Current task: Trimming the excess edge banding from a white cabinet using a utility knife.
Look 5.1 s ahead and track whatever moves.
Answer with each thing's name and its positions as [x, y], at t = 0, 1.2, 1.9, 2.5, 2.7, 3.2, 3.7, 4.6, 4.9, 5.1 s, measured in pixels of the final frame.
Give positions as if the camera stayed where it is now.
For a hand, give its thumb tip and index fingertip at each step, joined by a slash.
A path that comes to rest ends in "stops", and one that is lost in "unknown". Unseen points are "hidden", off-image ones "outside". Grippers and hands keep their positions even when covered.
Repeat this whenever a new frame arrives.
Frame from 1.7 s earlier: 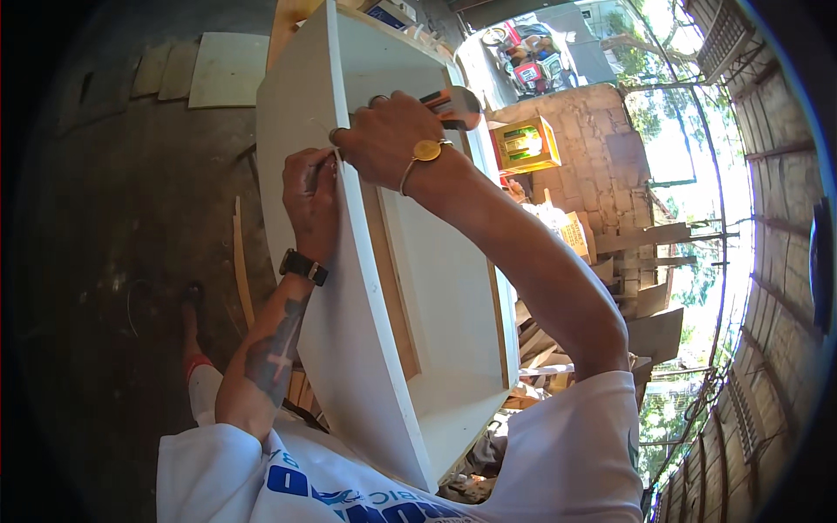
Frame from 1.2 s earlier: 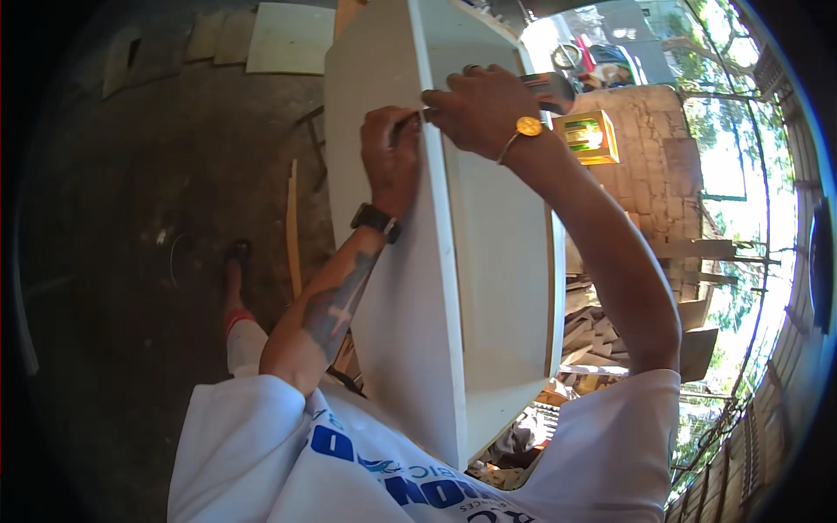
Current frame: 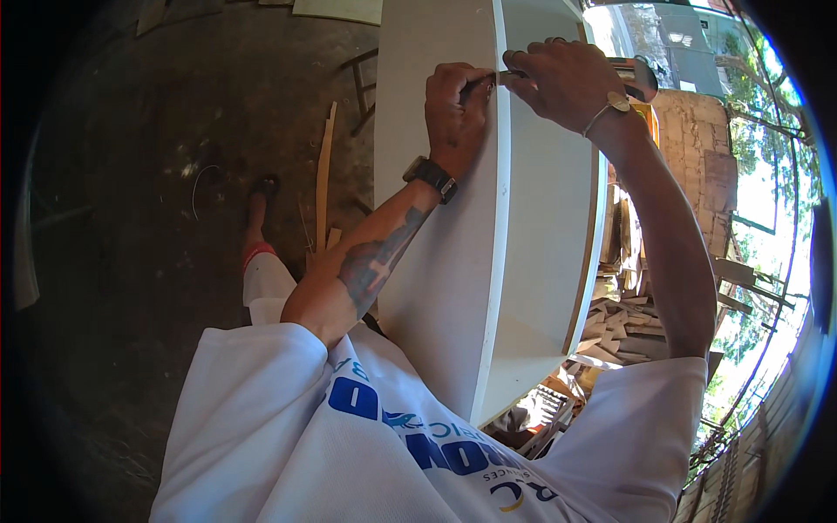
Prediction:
orange and black utility knife: [575, 78] [578, 101] [580, 129] [577, 162] [568, 199] [554, 323] [540, 369] [521, 173] [551, 187] [518, 223]
left hand: [487, 86]/[488, 77] [484, 109]/[488, 99] [487, 133]/[490, 122] [484, 164]/[489, 151] [478, 203]/[482, 192] [352, 200]/[347, 172] [454, 164]/[480, 152] [438, 75]/[445, 65] [428, 37]/[438, 34] [430, 2]/[444, 10]
right hand: [515, 79]/[517, 66] [513, 105]/[517, 86] [515, 124]/[514, 113] [522, 161]/[518, 154] [507, 204]/[511, 195] [542, 333]/[559, 313] [581, 350]/[553, 342] [556, 182]/[551, 169] [592, 221]/[585, 195] [553, 276]/[557, 253]

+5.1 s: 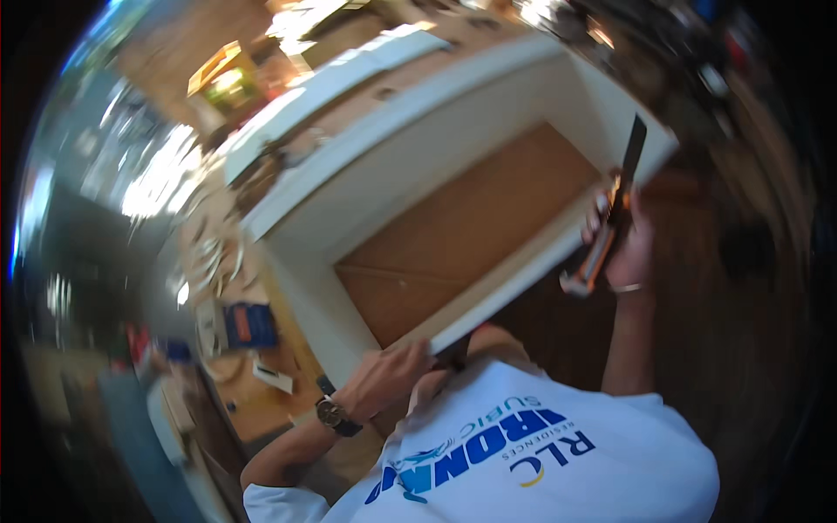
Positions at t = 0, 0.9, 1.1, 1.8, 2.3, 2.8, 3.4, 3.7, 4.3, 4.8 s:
orange and black utility knife: [611, 216] [493, 297] [495, 296] [503, 288] [504, 288] [516, 279] [511, 282] [513, 280] [519, 275] [522, 270]
left hand: [429, 367]/[422, 353] [524, 249]/[534, 226] [520, 254]/[530, 227] [517, 251]/[526, 227] [515, 250]/[523, 228] [514, 249]/[527, 228] [510, 246]/[522, 226] stops
right hand: [641, 185]/[604, 166] [480, 297]/[502, 291] [482, 295]/[504, 289] [491, 288]/[510, 285] [492, 288]/[509, 285] [504, 278]/[521, 275] [499, 280]/[515, 278] [502, 281]/[518, 276] [512, 276]/[524, 273] [514, 270]/[526, 267]

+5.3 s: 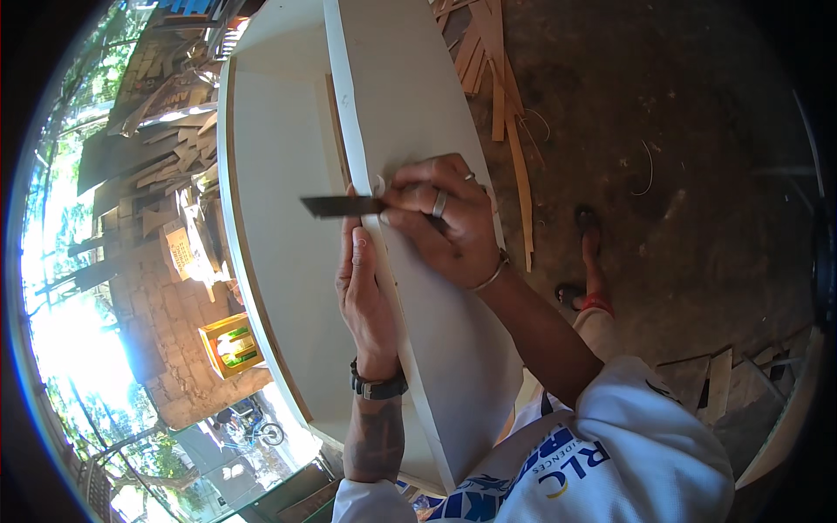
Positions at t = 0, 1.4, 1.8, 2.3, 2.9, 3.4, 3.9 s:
orange and black utility knife: [390, 205] [387, 200] [391, 193] [389, 189] [387, 184] [382, 174] [381, 128]
left hand: [354, 232]/[351, 192] [359, 243]/[355, 207] [354, 239]/[349, 205] [382, 221]/[360, 188] [369, 205]/[343, 173] [375, 201]/[366, 184] [368, 205]/[352, 173]
right hand: [390, 212]/[386, 192] [386, 210]/[391, 194] [390, 206]/[390, 186] [389, 200]/[390, 184] [384, 196]/[386, 180] [379, 181]/[383, 166] [380, 138]/[383, 126]

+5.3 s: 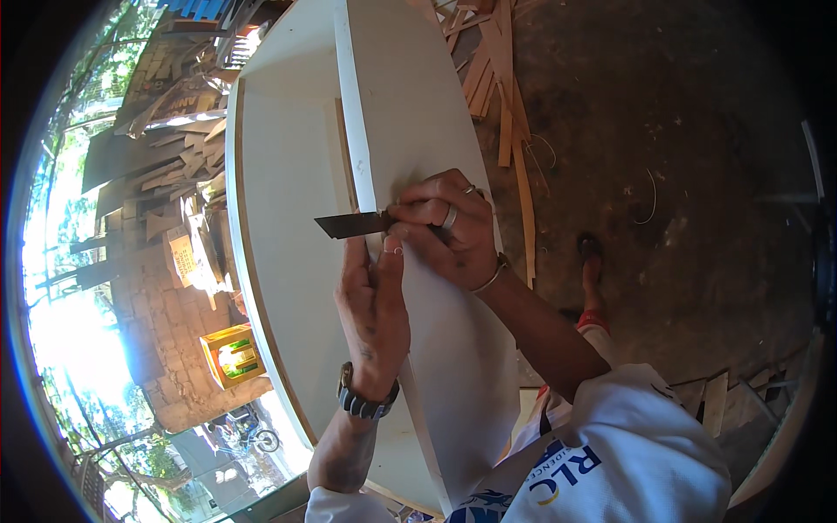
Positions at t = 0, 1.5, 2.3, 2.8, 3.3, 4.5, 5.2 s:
orange and black utility knife: [398, 220] [415, 176] [396, 155] [389, 131] [402, 176] [403, 148] [403, 136]
left hand: [390, 240]/[387, 229] [419, 227]/[392, 200] [403, 226]/[378, 197] [400, 233]/[373, 201] [401, 201]/[383, 178] [406, 195]/[367, 161] [410, 197]/[370, 163]
right hand: [401, 225]/[399, 214] [413, 183]/[421, 175] [396, 161]/[400, 152] [385, 139]/[389, 129] [402, 182]/[401, 169] [403, 156]/[406, 144] [402, 144]/[401, 134]

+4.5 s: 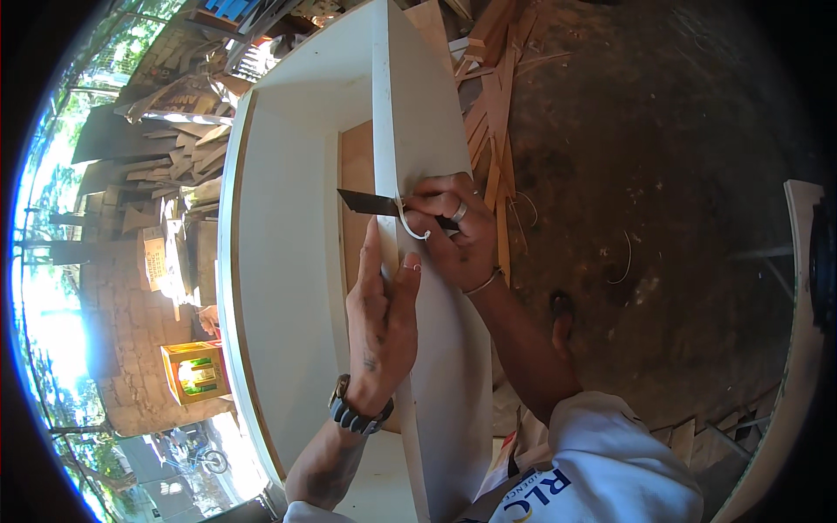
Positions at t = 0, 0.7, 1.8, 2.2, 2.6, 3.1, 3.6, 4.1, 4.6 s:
orange and black utility knife: [408, 211] [409, 199] [413, 196] [408, 187] [404, 185] [406, 188] [402, 185] [400, 175] [401, 154]
right hand: [407, 217]/[412, 208] [407, 206]/[408, 197] [408, 199]/[411, 191] [404, 192]/[408, 185] [402, 189]/[406, 181] [404, 193]/[407, 185] [400, 190]/[405, 182] [400, 181]/[402, 175] [397, 155]/[401, 150]

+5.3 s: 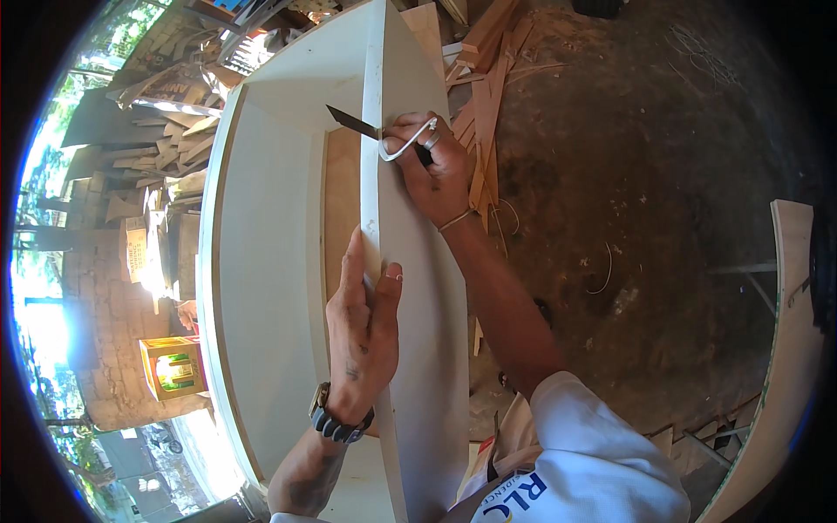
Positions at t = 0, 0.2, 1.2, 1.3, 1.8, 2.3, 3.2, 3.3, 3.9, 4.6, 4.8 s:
orange and black utility knife: [388, 139] [386, 133] [382, 102] [381, 99] [379, 99] [379, 98] [381, 67] [382, 64] [381, 55] [382, 38] [384, 34]
left hand: [390, 268]/[356, 231] [388, 269]/[357, 232] [382, 273]/[354, 232] [383, 275]/[355, 234] [380, 278]/[352, 235] [380, 280]/[352, 239] [382, 283]/[352, 241] [382, 281]/[354, 242] [383, 292]/[355, 251] [382, 298]/[352, 259] [383, 296]/[355, 260]

